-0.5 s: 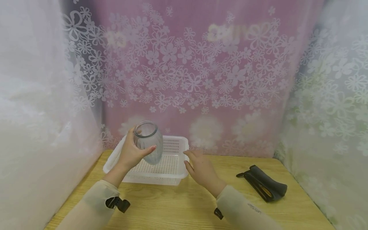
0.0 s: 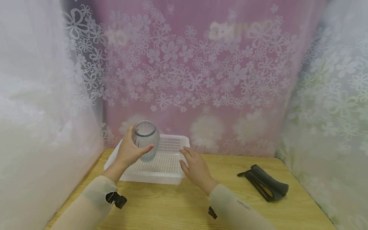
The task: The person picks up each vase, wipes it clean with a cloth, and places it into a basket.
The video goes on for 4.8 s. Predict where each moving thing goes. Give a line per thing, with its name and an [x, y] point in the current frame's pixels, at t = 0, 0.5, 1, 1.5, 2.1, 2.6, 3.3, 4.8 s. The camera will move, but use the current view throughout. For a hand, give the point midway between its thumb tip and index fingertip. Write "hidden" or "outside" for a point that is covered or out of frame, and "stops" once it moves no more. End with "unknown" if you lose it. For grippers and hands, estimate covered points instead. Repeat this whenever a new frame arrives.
clear ribbed glass vase: [147, 141] [145, 143] [143, 144] [145, 146] [147, 151] [149, 155] [150, 161] [152, 160]
left hand: [149, 134] [150, 134] [150, 137] [154, 140] [159, 146] [161, 153] [166, 160] [163, 158]
right hand: [184, 155] [175, 160] [172, 164] stops

